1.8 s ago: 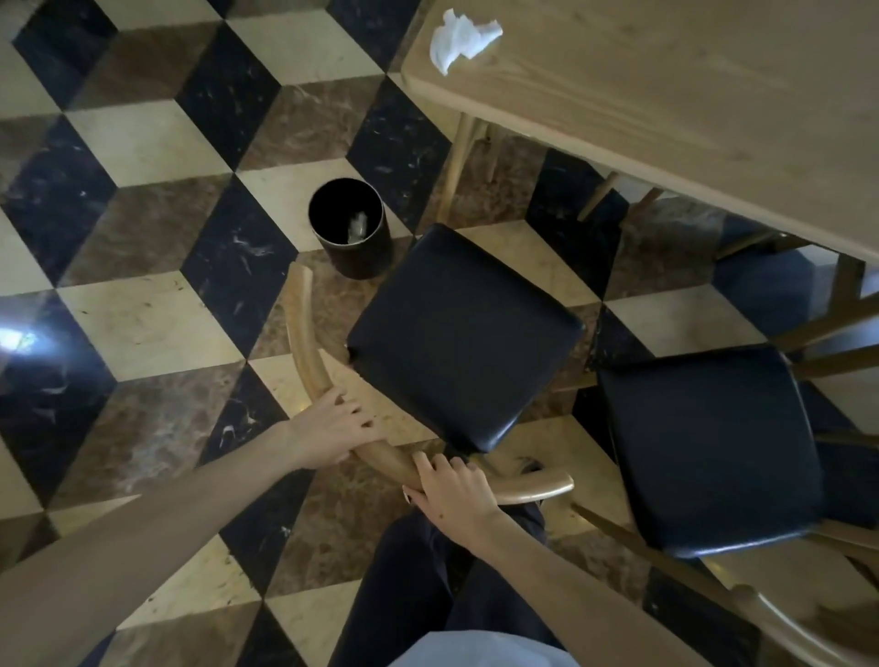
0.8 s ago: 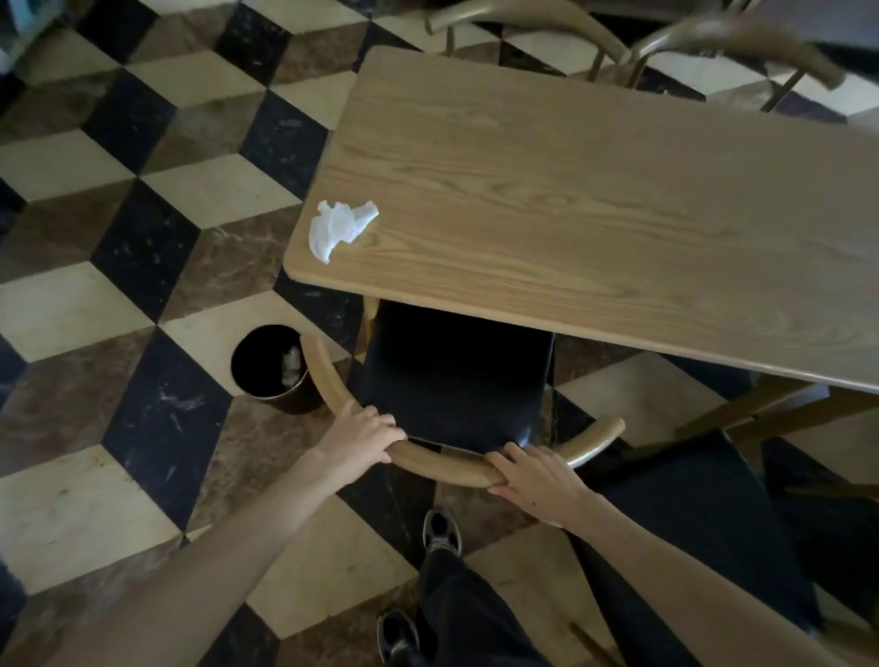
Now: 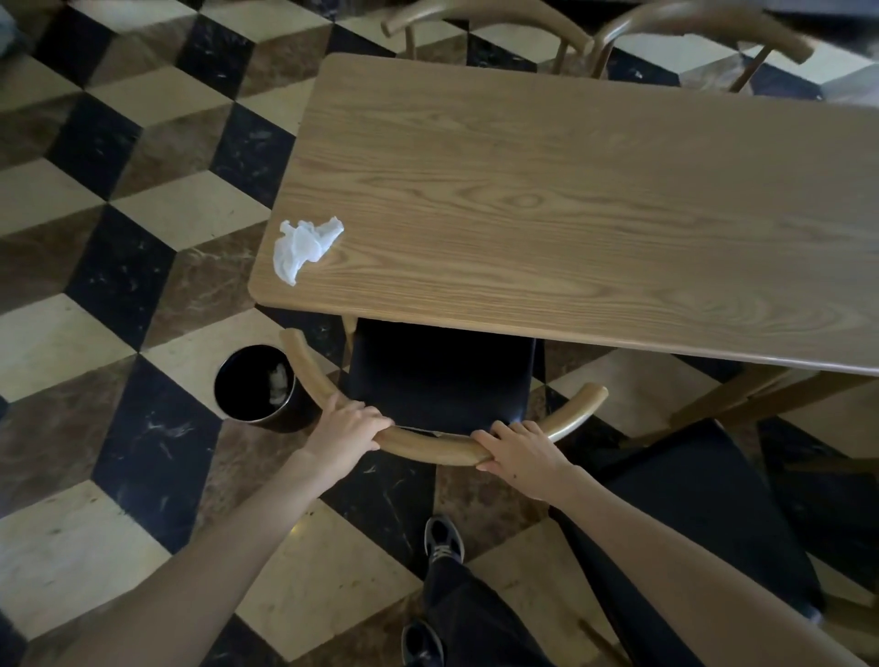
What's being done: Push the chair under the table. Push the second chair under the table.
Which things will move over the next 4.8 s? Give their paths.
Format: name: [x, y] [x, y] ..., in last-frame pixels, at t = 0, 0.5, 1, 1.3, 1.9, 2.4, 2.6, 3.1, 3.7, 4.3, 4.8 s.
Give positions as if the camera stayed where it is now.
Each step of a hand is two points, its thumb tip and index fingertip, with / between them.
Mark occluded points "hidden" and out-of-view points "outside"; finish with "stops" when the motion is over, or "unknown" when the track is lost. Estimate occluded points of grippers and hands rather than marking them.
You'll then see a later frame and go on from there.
wooden chair with black seat: [439, 389] [446, 388] [451, 381] [455, 373] [453, 383] stops
wooden chair with black seat: [700, 529] [700, 529] [700, 529] [700, 529] [700, 529] [700, 529] [700, 529] [684, 555] [681, 466] [675, 426] [678, 423]
left hand: [377, 444]/[392, 417] [382, 442]/[397, 413] [398, 442]/[408, 414] [405, 464]/[406, 419] outside/[531, 634] outside outside outside [839, 645]/[842, 600] [755, 499]/[767, 476] [756, 498]/[770, 472]
right hand: [478, 460]/[472, 427] [487, 463]/[481, 433] [501, 457]/[494, 426] [494, 476]/[493, 425] outside/[613, 642] outside outside outside outside [861, 523]/[826, 488] [860, 519]/[831, 487]

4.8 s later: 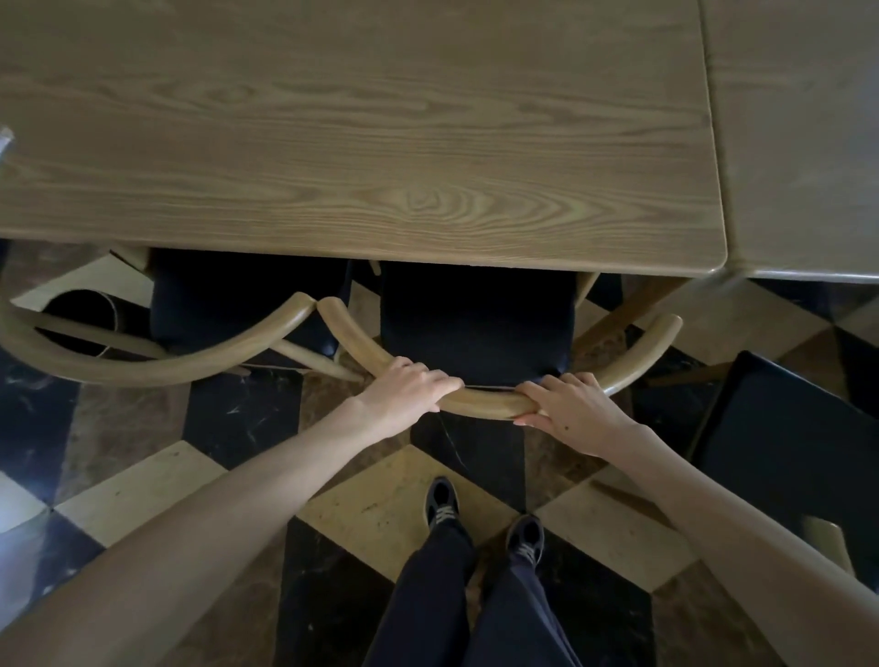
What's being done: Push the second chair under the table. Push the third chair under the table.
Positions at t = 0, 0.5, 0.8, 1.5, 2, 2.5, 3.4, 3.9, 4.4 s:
wooden chair with black seat: [797, 468] [797, 468] [797, 468] [797, 468] [782, 492] [783, 481] [798, 362] [830, 354] outside
left hand: [433, 403]/[457, 376] [429, 402]/[457, 375] [433, 406]/[456, 378] [622, 486]/[642, 445] outside outside outside outside outside/[873, 375]
right hand: [518, 416]/[517, 387] [516, 419]/[516, 390] [514, 422]/[517, 393] [673, 539]/[663, 474] outside outside outside outside outside

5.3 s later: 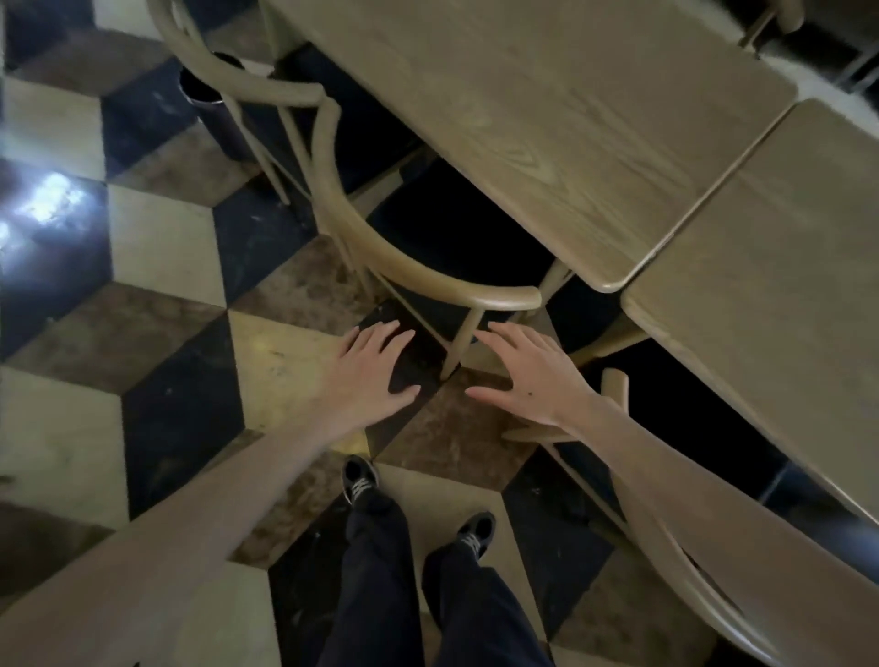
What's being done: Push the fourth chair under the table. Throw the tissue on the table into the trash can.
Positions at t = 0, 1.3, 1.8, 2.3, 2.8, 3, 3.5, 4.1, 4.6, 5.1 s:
left hand: [421, 379]/[412, 324] [173, 96]/[157, 68] [135, 7]/outside outside outside outside outside outside outside outside
right hand: [467, 385]/[477, 325] [191, 70]/[214, 54] outside outside outside outside outside outside stops

